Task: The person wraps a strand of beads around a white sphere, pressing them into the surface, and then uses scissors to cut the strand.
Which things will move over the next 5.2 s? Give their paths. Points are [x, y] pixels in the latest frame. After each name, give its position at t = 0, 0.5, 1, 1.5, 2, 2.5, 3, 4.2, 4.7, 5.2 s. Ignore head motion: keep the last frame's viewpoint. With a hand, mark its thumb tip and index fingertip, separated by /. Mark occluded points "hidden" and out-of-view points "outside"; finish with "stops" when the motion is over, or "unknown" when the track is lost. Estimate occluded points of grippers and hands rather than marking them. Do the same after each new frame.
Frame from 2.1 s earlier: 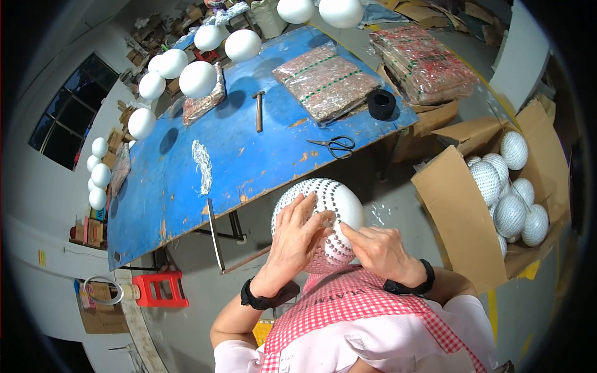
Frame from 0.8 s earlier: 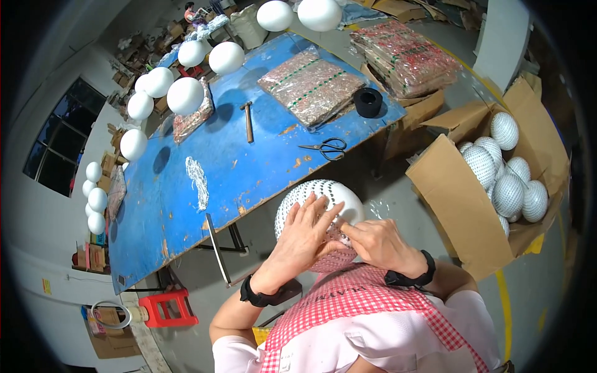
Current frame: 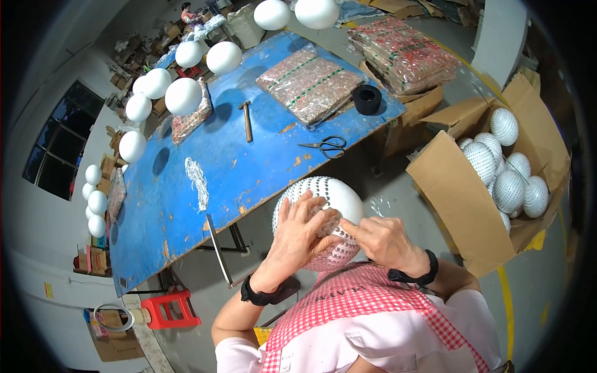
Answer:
white sphere with rows of silver beads: [318, 223] [316, 222] [319, 219] [320, 218] [320, 218] [317, 214] [321, 210] stops
strand of silver beads: [338, 222] [334, 215] [340, 216] [353, 213] [349, 222] [344, 213] [348, 212] [354, 206] stops
left hand: [337, 241]/[333, 211] [326, 228]/[325, 206] [328, 228]/[333, 211] [331, 227]/[335, 206] [321, 223]/[336, 207] [324, 227]/[333, 207] [332, 225]/[347, 207] [340, 222]/[348, 201] stops
right hand: [360, 237]/[346, 223] [356, 234]/[342, 218] [360, 231]/[347, 216] [364, 219]/[360, 212] [358, 223]/[355, 228] [350, 215]/[357, 221] [354, 214]/[361, 221] [356, 207]/[359, 210] [357, 208]/[357, 206] [356, 205]/[361, 214]

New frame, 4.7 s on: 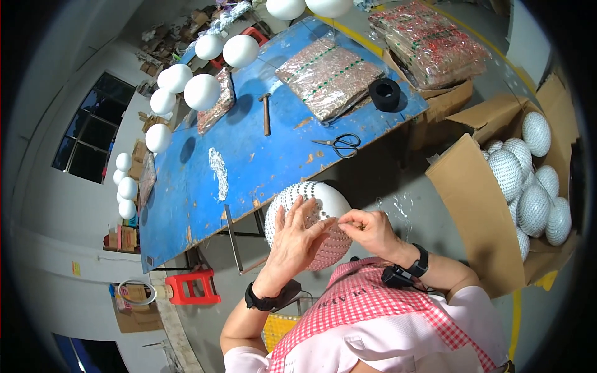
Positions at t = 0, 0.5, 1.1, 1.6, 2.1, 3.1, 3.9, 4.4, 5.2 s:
white sphere with rows of silver beads: [309, 226] [308, 226] [310, 228] [308, 227] [309, 227] [311, 227] [309, 233] [303, 240] [301, 242]
right hand: [342, 226]/[344, 223] [343, 222]/[348, 231] [347, 226]/[347, 224] [349, 224]/[353, 227] [351, 230]/[354, 232] [355, 233]/[346, 227] [351, 236]/[341, 228] [350, 239]/[339, 230] [350, 236]/[347, 228]

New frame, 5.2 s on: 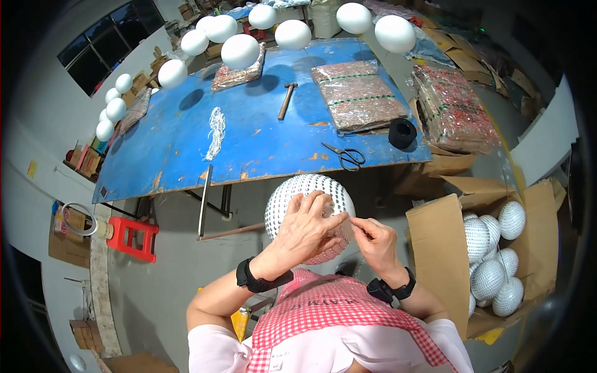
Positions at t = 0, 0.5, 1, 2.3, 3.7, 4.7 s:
white sphere with rows of silver beads: [310, 219] [305, 221] [307, 220] [324, 217] stops
strand of silver beads: [349, 218] [345, 214] [351, 227] [346, 239] [348, 230] [345, 236]
left hand: [336, 240]/[347, 214] [331, 230]/[334, 203] [332, 244]/[347, 215] [328, 244]/[345, 230] [328, 244]/[347, 227] [324, 251]/[347, 232]
right hand: [355, 229]/[354, 222] [351, 226]/[349, 217] [355, 225]/[355, 229] [351, 244]/[354, 245] [354, 242]/[355, 234] [350, 242]/[351, 238]

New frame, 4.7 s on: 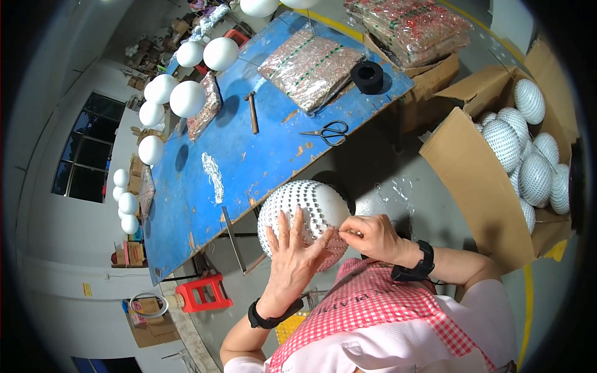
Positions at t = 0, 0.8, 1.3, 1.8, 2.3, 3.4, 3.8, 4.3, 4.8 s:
white sphere with rows of silver beads: [304, 226] [302, 225] [300, 225] [300, 225] [297, 225] [291, 228] stops
strand of silver beads: [337, 231] [334, 232] [333, 234] [336, 237] [337, 238] [319, 233] [316, 233] [320, 232] [323, 231]
left hand: [324, 254]/[333, 228] [320, 254]/[323, 224] [319, 258]/[320, 228] [322, 260]/[319, 229] [316, 261]/[331, 241] [303, 254]/[311, 232] [299, 250]/[310, 229] [293, 249]/[308, 230] [303, 252]/[313, 231]
right hand: [344, 235]/[343, 230] [341, 235]/[348, 237] [343, 235]/[349, 237] [347, 237]/[352, 238] [343, 240]/[347, 239] [336, 241]/[322, 233] [335, 240]/[324, 233] [337, 238]/[329, 232] [329, 232]/[335, 235]

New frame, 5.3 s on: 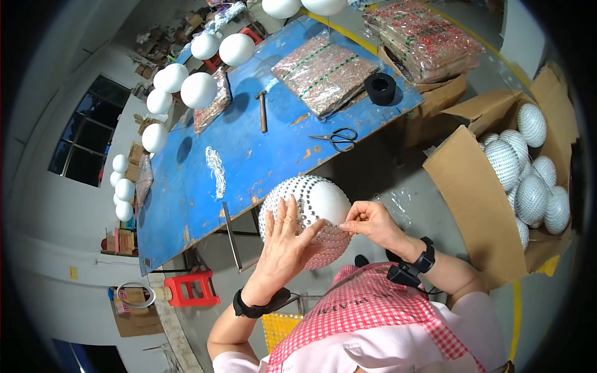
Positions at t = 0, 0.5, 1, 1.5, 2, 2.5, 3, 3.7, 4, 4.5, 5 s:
strand of silver beads: [334, 225] [343, 223] [342, 222] [335, 221] [332, 215] [336, 211] [331, 203] [333, 205] [334, 203] [334, 203] [340, 201]
left hand: [315, 246]/[323, 219] [317, 244]/[333, 222] [318, 248]/[331, 223] [314, 244]/[330, 226] [320, 243]/[324, 216] [314, 234]/[327, 210] [305, 227]/[326, 203] [317, 226]/[328, 201] [314, 224]/[328, 201] [314, 224]/[328, 201] [323, 222]/[332, 199]
right hand: [342, 226]/[348, 226] [350, 222]/[355, 223] [350, 225]/[351, 225] [342, 221]/[348, 221] [340, 218]/[347, 219] [344, 216]/[342, 211] [341, 209]/[336, 203] [338, 206]/[342, 208] [339, 206]/[340, 203] [338, 203]/[342, 205] [342, 207]/[346, 209]

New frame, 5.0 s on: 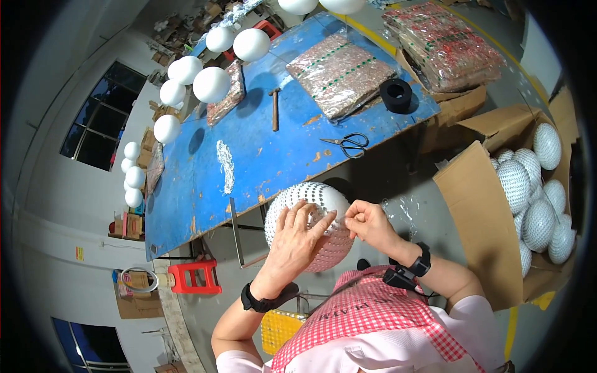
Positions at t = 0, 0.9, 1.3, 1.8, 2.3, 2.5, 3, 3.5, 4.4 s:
strand of silver beads: [340, 217] [340, 218] [340, 223] [347, 225] [343, 224] [349, 223] [352, 228] [351, 231] [353, 240]
left hand: [321, 237]/[332, 215] [326, 240]/[338, 217] [319, 242]/[332, 220] [326, 243]/[337, 220] [330, 245]/[339, 218] [334, 245]/[344, 219] [340, 250]/[349, 224] [338, 253]/[350, 228] [337, 254]/[348, 236]
right hand: [342, 222]/[346, 224] [343, 220]/[345, 226] [348, 224]/[354, 224] [349, 227]/[356, 233] [347, 225]/[355, 228] [350, 225]/[358, 226] [352, 229]/[356, 231] [352, 235]/[354, 237] [365, 251]/[359, 244]

